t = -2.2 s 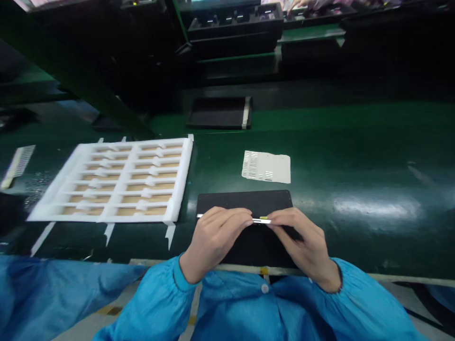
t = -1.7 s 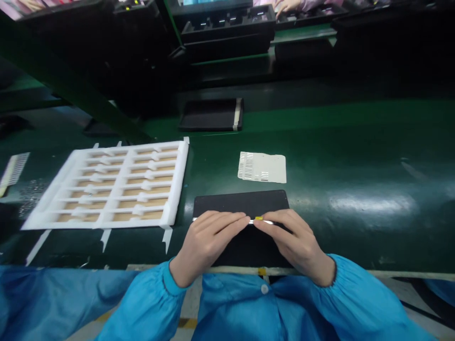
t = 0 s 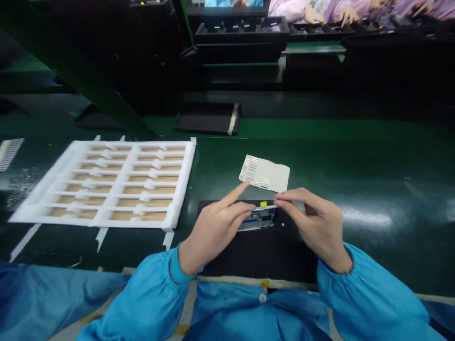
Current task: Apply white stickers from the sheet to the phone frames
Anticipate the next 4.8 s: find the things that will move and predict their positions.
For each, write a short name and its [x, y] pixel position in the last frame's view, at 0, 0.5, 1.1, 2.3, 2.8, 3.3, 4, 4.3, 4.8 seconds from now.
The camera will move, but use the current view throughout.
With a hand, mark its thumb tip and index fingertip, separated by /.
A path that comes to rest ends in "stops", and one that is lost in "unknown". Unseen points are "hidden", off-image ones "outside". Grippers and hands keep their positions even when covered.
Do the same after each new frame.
silver phone frame with blue strips: [247, 216] [238, 234] [237, 240] [234, 246] [60, 216] [52, 215] hidden hidden hidden
white sticker sheet: [264, 174] [264, 174] [264, 174] [264, 174] [264, 174] [264, 174] [251, 161] [246, 162] [245, 163]
left hand: [247, 212]/[254, 209] [237, 236]/[245, 230] [236, 244]/[245, 237] [217, 246]/[233, 239] [42, 217]/[51, 213] [38, 212]/[43, 206] [246, 176]/[246, 163] [242, 173]/[243, 164] [240, 170]/[241, 166]
right hand: [278, 201]/[276, 198] [259, 234]/[255, 235] [253, 247]/[244, 239] [307, 218]/[304, 203] unknown

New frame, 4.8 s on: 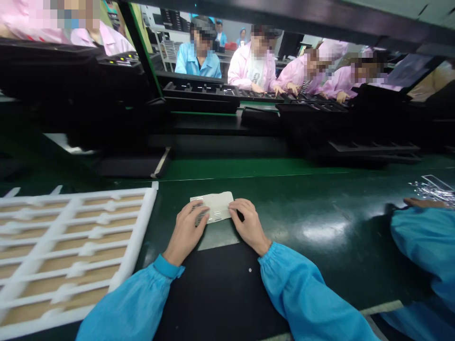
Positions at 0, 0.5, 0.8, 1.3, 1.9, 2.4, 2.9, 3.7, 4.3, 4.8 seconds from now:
silver phone frame with blue strips: hidden hidden hidden hidden hidden [446, 224] [446, 224] [333, 205] [292, 221] [205, 243]
small black tray: hidden hidden hidden hidden hidden [351, 225] [351, 225] [351, 225] [351, 225] [340, 225]
left hand: [207, 215]/[209, 209] [207, 213]/[209, 212] [207, 213]/[209, 211] [206, 213]/[209, 211] [206, 213]/[209, 212] [207, 213]/[209, 212] [208, 213]/[210, 212] [209, 215]/[211, 214] [243, 260]/[244, 237] [212, 232]/[213, 224]
right hand: [232, 210]/[226, 210] [236, 208]/[231, 207] [235, 208]/[231, 208] [235, 208]/[232, 208] [235, 208]/[232, 208] [236, 208]/[232, 208] [236, 208]/[232, 208] [331, 208]/[340, 206] [288, 239]/[305, 215] [306, 233]/[328, 217]

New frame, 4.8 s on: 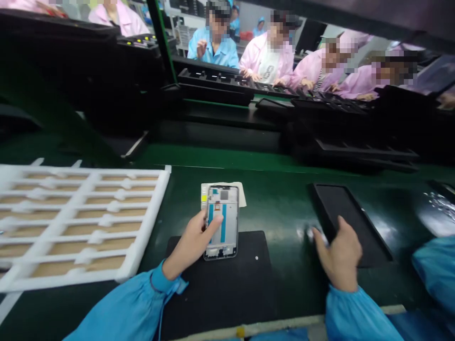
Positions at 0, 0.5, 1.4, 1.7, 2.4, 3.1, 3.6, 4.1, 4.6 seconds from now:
silver phone frame with blue strips: [222, 222] [217, 238] [216, 252] [214, 252] [213, 254] [233, 261] [238, 262] [238, 256] [242, 255]
white sticker sheet: [223, 194] [223, 194] [212, 199] [213, 200] [210, 198] [221, 199] stops
small black tray: [350, 223] [257, 169] [202, 150] stops
left hand: [222, 216]/[223, 210] [230, 229]/[224, 230] [231, 241]/[222, 240] [232, 241]/[223, 239] [230, 242]/[221, 241] [232, 251]/[239, 246] [235, 262]/[243, 257] [233, 251]/[238, 248] [239, 252]/[240, 253]
right hand: [312, 228]/[337, 215] [274, 187]/[273, 181] [225, 201]/[222, 202] [220, 202]/[220, 206] [232, 181]/[232, 187] [250, 260]/[246, 255] [243, 259]/[245, 265] [256, 243]/[252, 248] [256, 248]/[252, 254]

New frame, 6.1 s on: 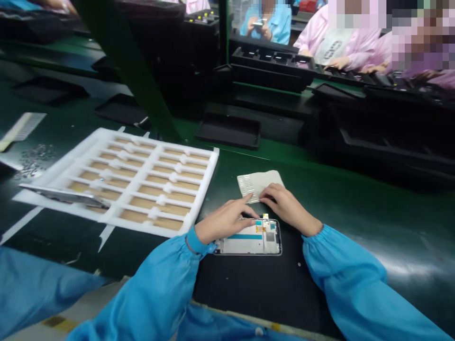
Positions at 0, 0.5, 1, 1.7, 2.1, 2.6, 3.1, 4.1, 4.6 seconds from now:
silver phone frame with blue strips: [247, 237] [245, 239] [246, 239] [267, 245] [271, 258] [268, 262] [268, 263] [267, 264] [268, 260]
left hand: [253, 222]/[259, 218] [254, 223]/[260, 220] [254, 224]/[260, 222] [266, 239]/[276, 238] [267, 262]/[274, 256] [264, 264]/[272, 264] [264, 265]/[272, 266] [263, 265]/[271, 266] [264, 263]/[273, 262]
right hand: [261, 197]/[260, 201] [264, 197]/[262, 197] [265, 199]/[264, 201] [300, 242]/[307, 237] [287, 259]/[288, 258] [285, 262]/[282, 262] [282, 264]/[280, 263] [283, 270]/[275, 260] [287, 274]/[275, 263]

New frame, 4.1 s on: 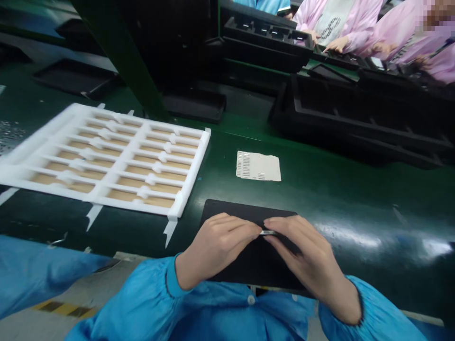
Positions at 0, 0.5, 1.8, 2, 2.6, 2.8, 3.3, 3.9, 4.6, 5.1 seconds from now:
silver phone frame with blue strips: [257, 232] [258, 229] [278, 260] [290, 274] [278, 263] [277, 272] [282, 279] [281, 279] [286, 292] [291, 292]
left hand: [253, 233]/[261, 234] [254, 231]/[262, 231] [261, 234]/[264, 227] [251, 228]/[255, 222] [252, 232]/[258, 231] [259, 248]/[262, 251] [261, 258]/[264, 263] [263, 256]/[257, 263] [265, 270]/[256, 279] [276, 279]/[281, 264]
right hand: [272, 237]/[265, 227] [276, 241]/[264, 230] [279, 224]/[277, 232] [280, 226]/[281, 233] [269, 226]/[271, 232] [267, 233]/[269, 242] [272, 244]/[270, 253] [272, 242]/[270, 252] [276, 251]/[276, 270] [300, 258]/[290, 262]

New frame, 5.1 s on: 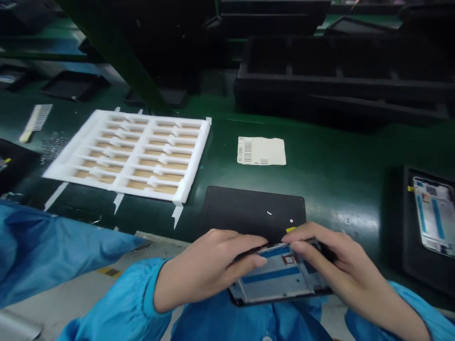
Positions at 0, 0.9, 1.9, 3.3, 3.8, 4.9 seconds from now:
silver phone frame with blue strips: [279, 273] [251, 235] [255, 241] [245, 234] [246, 235] [248, 231]
left hand: [264, 259]/[274, 247] [243, 232]/[252, 230] [242, 236]/[252, 235] [240, 232]/[249, 228] stops
right hand: [291, 241]/[280, 244] [284, 247]/[262, 238] [269, 212]/[268, 212] [267, 247]/[247, 232] [271, 251]/[252, 238] [272, 250]/[255, 236]

